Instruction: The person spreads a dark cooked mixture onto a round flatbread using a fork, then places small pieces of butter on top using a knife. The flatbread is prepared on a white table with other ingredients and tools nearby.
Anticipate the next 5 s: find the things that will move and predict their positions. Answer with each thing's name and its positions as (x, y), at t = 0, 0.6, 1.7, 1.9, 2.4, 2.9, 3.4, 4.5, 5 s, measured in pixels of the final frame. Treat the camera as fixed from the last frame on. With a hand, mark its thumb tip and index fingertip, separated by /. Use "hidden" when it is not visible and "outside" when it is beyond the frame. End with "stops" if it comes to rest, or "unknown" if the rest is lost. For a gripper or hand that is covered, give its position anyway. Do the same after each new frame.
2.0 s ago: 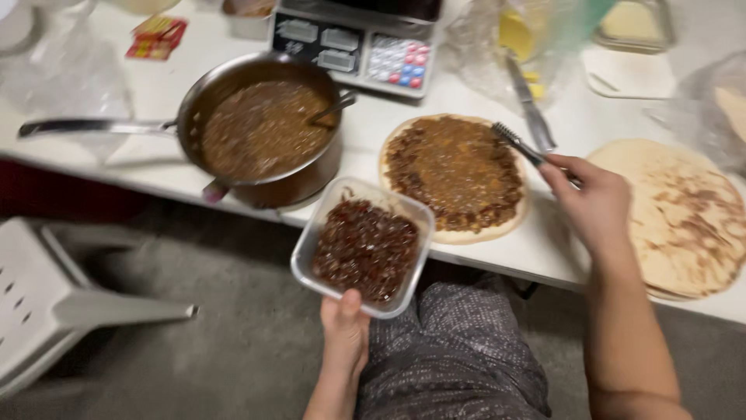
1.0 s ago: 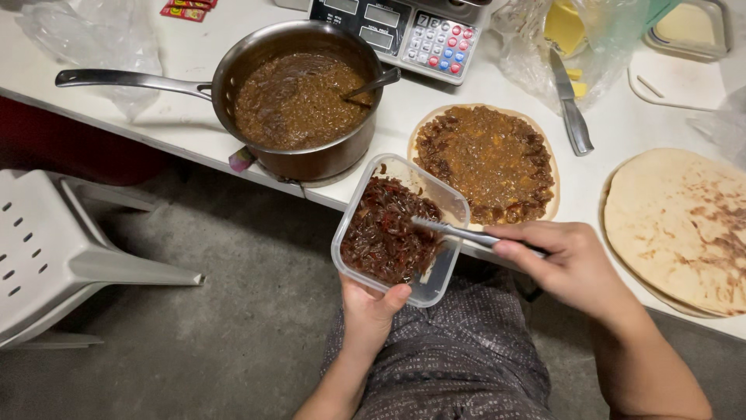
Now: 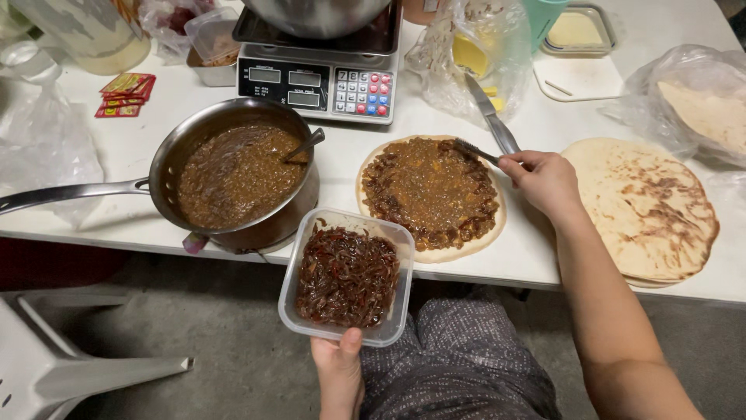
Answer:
clear plastic container of dark cooked mixture: (346, 278) (343, 276) (345, 274) (345, 275) (345, 275) (344, 272) (344, 273) (353, 271) (361, 268)
small metal tongs: (490, 157) (486, 151) (483, 150) (477, 154) (489, 154) (494, 157) (488, 156) (494, 166) (431, 245)
left hand: (359, 329)/(335, 295) (357, 327)/(336, 294) (358, 325)/(338, 291) (358, 325)/(338, 291) (357, 324)/(342, 294) (356, 321)/(341, 289) (356, 323)/(337, 290) (369, 324)/(344, 285) (383, 326)/(342, 284)
right hand: (503, 164)/(506, 162) (493, 159)/(498, 155) (491, 156)/(496, 153) (481, 158)/(487, 154) (496, 164)/(501, 160) (502, 166)/(508, 161) (495, 162)/(501, 161) (510, 176)/(512, 167) (441, 256)/(443, 240)

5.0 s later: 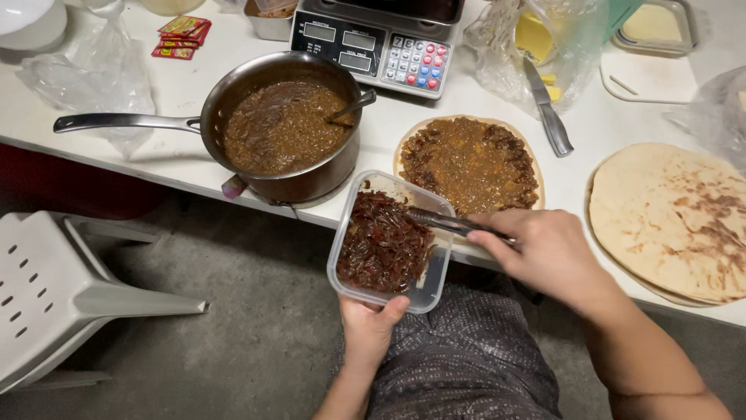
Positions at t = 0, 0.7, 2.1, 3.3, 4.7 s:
clear plastic container of dark cooked mixture: (389, 241) (380, 242) (374, 243) (374, 242) (385, 239)
small metal tongs: (464, 226) (532, 144) (512, 143) (512, 144) (456, 232)
left hand: (405, 299)/(368, 255) (390, 297)/(362, 254) (386, 295)/(365, 257) (386, 293)/(363, 256) (402, 297)/(367, 252)
right hand: (473, 239)/(477, 223) (553, 154)/(551, 148) (523, 150)/(528, 147) (520, 155)/(525, 152) (471, 241)/(468, 221)

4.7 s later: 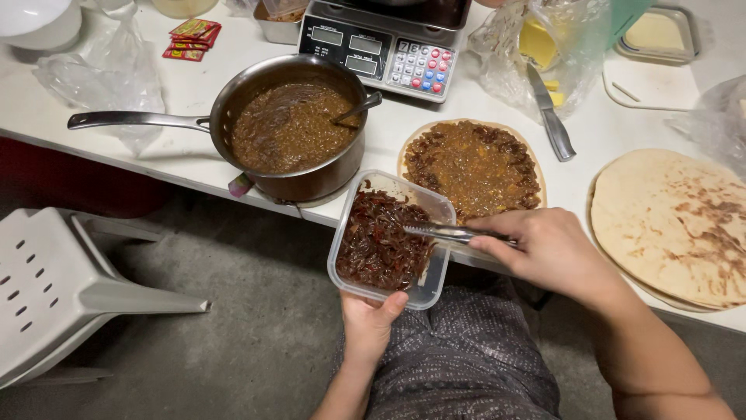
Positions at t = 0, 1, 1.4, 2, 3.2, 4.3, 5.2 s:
clear plastic container of dark cooked mixture: (389, 239) (380, 240) (379, 242) (378, 240) (390, 239) (378, 238) (371, 239)
small metal tongs: (459, 234) (501, 138) (511, 137) (505, 144) (458, 219) (486, 138) (485, 139)
left hand: (404, 296)/(372, 251) (391, 293)/(365, 252) (389, 293)/(367, 254) (389, 290)/(363, 254) (406, 296)/(375, 250) (391, 287)/(364, 251) (382, 287)/(363, 255)
right hand: (474, 244)/(472, 225) (515, 147)/(518, 143) (518, 146)/(526, 143) (511, 150)/(516, 147) (475, 230)/(478, 213) (497, 144)/(502, 143) (493, 146)/(498, 143)

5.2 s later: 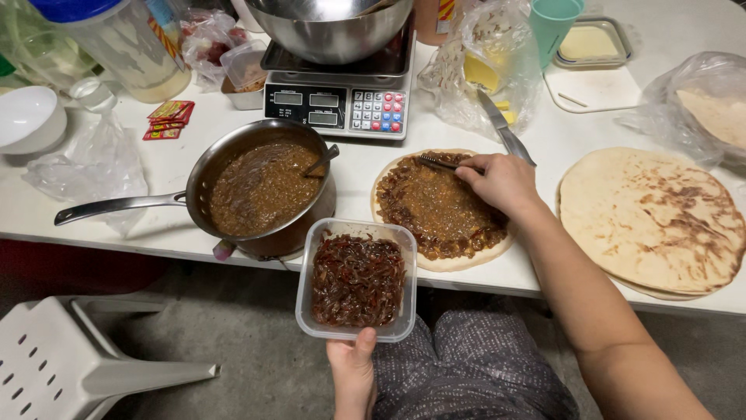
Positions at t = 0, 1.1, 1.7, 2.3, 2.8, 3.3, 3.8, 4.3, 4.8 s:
clear plastic container of dark cooked mixture: (357, 280) (332, 278) (342, 279) (373, 277) (366, 276) (373, 276) (366, 278) (361, 281) (355, 284)
small metal tongs: (451, 166) (502, 207) (498, 216) (434, 277) (470, 222) (430, 275) (475, 202) (457, 183) (461, 179)
left hand: (373, 327)/(353, 297) (333, 323)/(337, 302) (351, 324)/(356, 307) (401, 332)/(371, 298) (388, 328)/(364, 295) (400, 331)/(373, 297) (387, 331)/(364, 298) (380, 333)/(361, 302) (375, 332)/(357, 305)
right hand: (459, 171)/(465, 167) (513, 230)/(516, 209) (514, 235)/(517, 220) (451, 289)/(454, 270) (497, 235)/(490, 220) (447, 282)/(446, 265) (499, 213)/(496, 200) (468, 189)/(477, 183) (469, 188)/(478, 183)

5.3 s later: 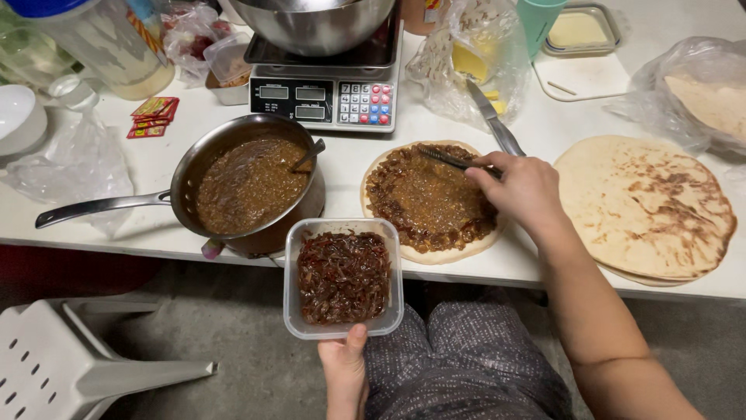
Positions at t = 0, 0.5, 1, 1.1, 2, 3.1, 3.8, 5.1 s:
clear plastic container of dark cooked mixture: (344, 278) (344, 277) (345, 277) (345, 278) (346, 276) (360, 270) (356, 271) (352, 272)
small metal tongs: (457, 162) (466, 153) (457, 169) (457, 168) (453, 176) (417, 252) (474, 167) (466, 165)
left hand: (362, 326)/(346, 297) (364, 325)/(344, 296) (364, 324)/(344, 294) (365, 325)/(347, 296) (364, 325)/(348, 296) (389, 323)/(371, 298) (380, 323)/(357, 294) (375, 324)/(354, 293)
right hand: (469, 175)/(478, 169) (475, 171)/(485, 159) (466, 179)/(473, 168) (465, 181)/(473, 169) (463, 184)/(467, 177) (435, 263)/(437, 244) (490, 177)/(494, 166) (473, 174)/(482, 170)

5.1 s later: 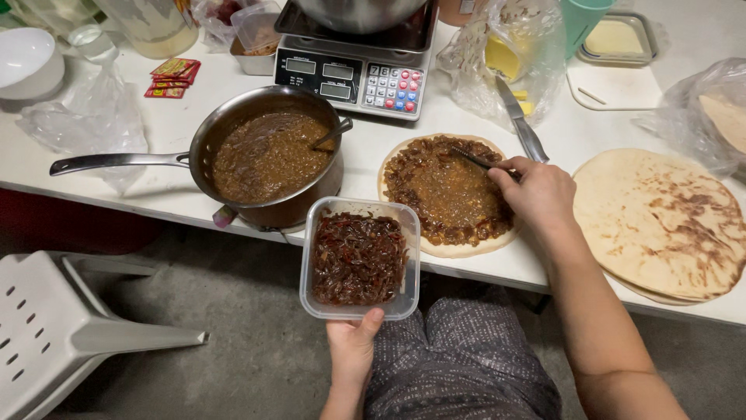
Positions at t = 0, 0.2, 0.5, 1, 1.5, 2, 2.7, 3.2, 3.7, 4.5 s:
small metal tongs: (485, 165) (479, 165) (472, 165) (464, 207) (440, 240) (474, 179) (457, 183) (454, 190) (464, 181) (469, 185)
left hand: (379, 312)/(359, 280) (380, 310)/(359, 278) (379, 310)/(361, 281) (390, 311)/(367, 279) (395, 310)/(370, 276) (377, 307)/(358, 274) stops
right hand: (491, 174)/(501, 171) (487, 175)/(495, 171) (478, 175)/(487, 169) (487, 217)/(480, 198) (455, 249)/(454, 233) (488, 186)/(494, 179) (465, 192)/(477, 182) (463, 198)/(468, 188) (473, 190)/(481, 183) (476, 193)/(485, 184)

